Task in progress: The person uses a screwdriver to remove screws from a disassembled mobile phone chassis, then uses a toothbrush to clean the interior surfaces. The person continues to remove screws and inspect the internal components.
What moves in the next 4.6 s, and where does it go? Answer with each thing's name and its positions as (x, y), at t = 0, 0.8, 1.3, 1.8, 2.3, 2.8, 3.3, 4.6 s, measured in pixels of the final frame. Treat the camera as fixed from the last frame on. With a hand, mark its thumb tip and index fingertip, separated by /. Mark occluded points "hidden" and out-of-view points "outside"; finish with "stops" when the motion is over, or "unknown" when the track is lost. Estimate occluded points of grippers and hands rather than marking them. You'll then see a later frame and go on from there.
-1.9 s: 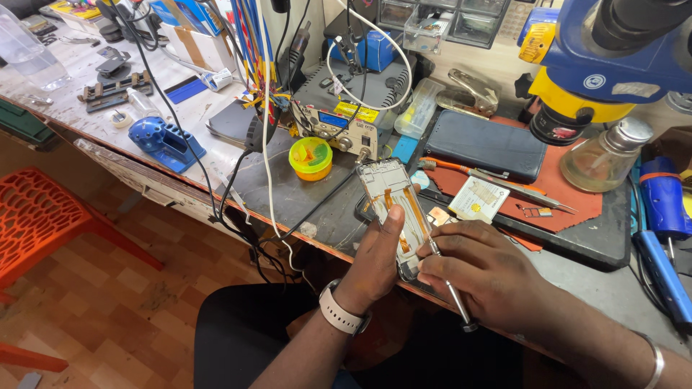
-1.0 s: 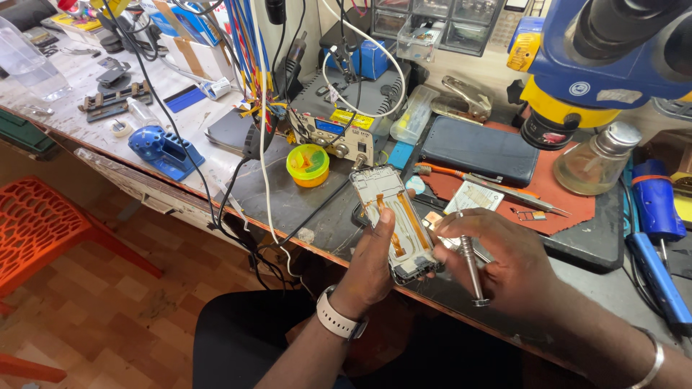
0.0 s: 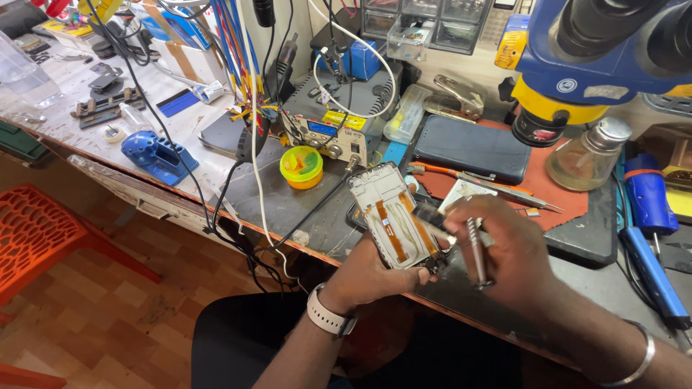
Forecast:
silver phone chassis: (394, 219) (389, 219) (420, 231) (423, 230) (408, 220) (395, 216) (392, 219) (411, 233)
silver precision screwdriver: (477, 249) (455, 250) (466, 245) (465, 247) (465, 258) (488, 256) (501, 228) (460, 238)
small circuit board with orange flex cable: (430, 263) (401, 267) (405, 290) (408, 286) (405, 275) (404, 270) (421, 265) (444, 289)
left hand: (423, 276)/(430, 230) (364, 212)/(412, 196) (408, 243)/(437, 260) (404, 231)/(443, 246) (385, 212)/(435, 230) (371, 204)/(424, 202) (397, 223)/(418, 206) (417, 266)/(433, 238)
right hand: (454, 223)/(455, 213) (432, 246)/(437, 219) (447, 226)/(455, 216) (451, 229)/(458, 216) (449, 240)/(452, 224) (464, 238)/(476, 221) (477, 213)/(495, 192) (430, 246)/(450, 211)

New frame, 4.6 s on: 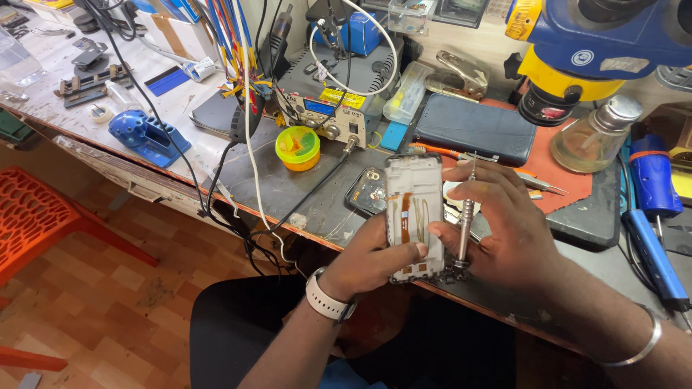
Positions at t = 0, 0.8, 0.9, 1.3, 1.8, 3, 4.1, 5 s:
silver phone chassis: (414, 216) (426, 224) (427, 224) (431, 226) (397, 200) (379, 187) (380, 187) (364, 187)
silver precision screwdriver: (466, 221) (465, 237) (466, 236) (473, 236) (518, 209) (503, 188) (482, 156) (482, 156)
left hand: (421, 250)/(436, 222) (427, 235)/(451, 234) (431, 239)/(452, 232) (438, 248)/(457, 219) (377, 198)/(411, 192) (396, 206)/(402, 187) (397, 208)/(402, 191) (383, 210)/(384, 190)
right hand: (435, 230)/(456, 194) (440, 230)/(450, 212) (440, 230)/(451, 209) (439, 231)/(460, 207) (490, 177)/(501, 171) (481, 176)/(491, 168) (508, 161)/(524, 150) (633, 217)/(656, 208)

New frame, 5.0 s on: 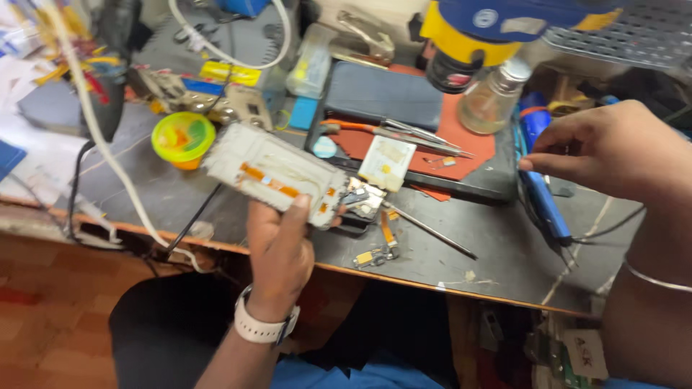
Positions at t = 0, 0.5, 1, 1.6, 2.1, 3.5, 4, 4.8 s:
silver phone chassis: (277, 176) (151, 196) (214, 226) (238, 229) (247, 180) (263, 170) (265, 170) (275, 168)
orange and blue toothbrush: (378, 132) (378, 132) (355, 125) hidden hidden (377, 165) (381, 204) (377, 205)
left hand: (303, 200)/(301, 176) (216, 218)/(195, 187) (260, 248)/(253, 231) (275, 255)/(268, 230) (274, 198)/(277, 176) (291, 180)/(301, 172) (291, 180)/(297, 169) (286, 180)/(296, 169)
right hand: (529, 169)/(545, 158) (520, 249)/(523, 222) (371, 145)/(365, 130) (319, 86)/(306, 69) (308, 115)/(272, 109) (350, 182)/(346, 170) (342, 219)/(330, 209) (340, 214)/(333, 196)

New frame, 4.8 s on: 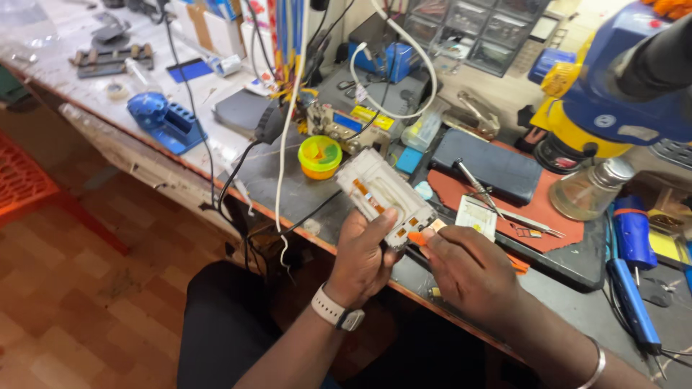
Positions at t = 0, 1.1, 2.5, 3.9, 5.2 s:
silver phone chassis: (386, 198) (381, 197) (379, 201) (385, 203) (411, 218)
orange and blue toothbrush: (467, 252) (473, 249) (504, 227) (495, 224) (485, 227)
left hand: (392, 209)/(402, 204) (398, 214)/(413, 217) (378, 201)/(402, 209) (391, 213)/(413, 227) (419, 240)/(423, 210)
right hand: (432, 250)/(432, 232) (435, 244)/(434, 231) (457, 224)/(457, 210) (449, 232)/(447, 214) (450, 234)/(450, 220)

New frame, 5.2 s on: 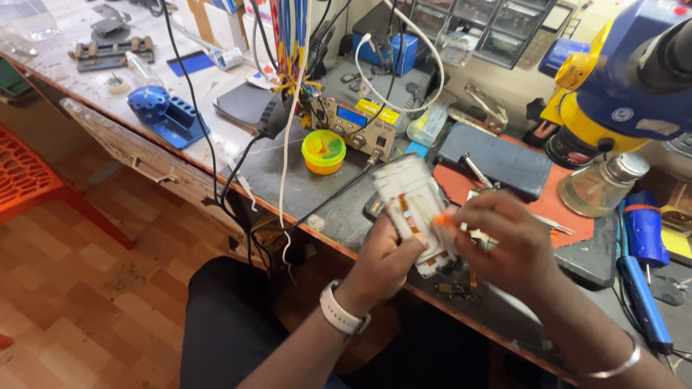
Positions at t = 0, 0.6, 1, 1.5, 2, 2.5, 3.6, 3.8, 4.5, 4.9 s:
silver phone chassis: (415, 214) (442, 260) (437, 259) (439, 265) (444, 262) (444, 264) (438, 249) (439, 246) (422, 237) (404, 234)
orange and blue toothbrush: (492, 224) (515, 214) (512, 217) (507, 213) (504, 233) (503, 235) (518, 223) (513, 217) (517, 211) (477, 258)
left hand: (424, 237)/(428, 206) (433, 281)/(453, 250) (431, 272)/(450, 245) (432, 274)/(443, 258) (440, 273)/(440, 262) (440, 274)/(441, 257) (433, 265)/(447, 236) (431, 262)/(447, 228) (411, 247)/(435, 213) (386, 235)/(422, 203)
right hand: (455, 231)/(456, 216) (474, 209)/(475, 197) (468, 212)/(470, 203) (463, 212)/(464, 199) (453, 243)/(453, 231) (455, 244)/(456, 230) (482, 197)/(484, 190) (486, 199)/(487, 191) (488, 197)/(490, 192) (446, 242)/(447, 234)

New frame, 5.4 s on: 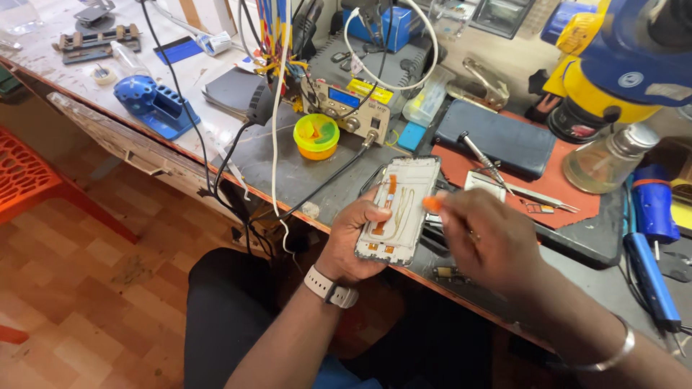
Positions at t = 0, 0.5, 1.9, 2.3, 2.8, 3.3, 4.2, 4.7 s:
silver phone chassis: (398, 210) (401, 195) (384, 185) (388, 188) (387, 189) (391, 191) (397, 195) (390, 195)
orange and blue toothbrush: (470, 221) (496, 202) (483, 228) (482, 236) (490, 222) (549, 193) (571, 179) (571, 179)
white phone battery: (486, 186) (486, 186) (486, 186) (486, 186) (486, 186) (486, 186) (500, 187) (514, 182)
left hand: (386, 214)/(415, 181) (395, 201)/(398, 164) (395, 198)/(371, 165) (399, 202)/(378, 166) (399, 203)/(377, 164) (397, 203)/(381, 166) (403, 208)/(389, 170) (398, 209)/(382, 165)
right hand: (444, 215)/(444, 204) (471, 187)/(474, 175) (443, 214)/(438, 201) (437, 233)/(432, 221) (446, 212)/(443, 200) (514, 167)/(509, 151) (455, 213)/(509, 184) (474, 206)/(507, 183)

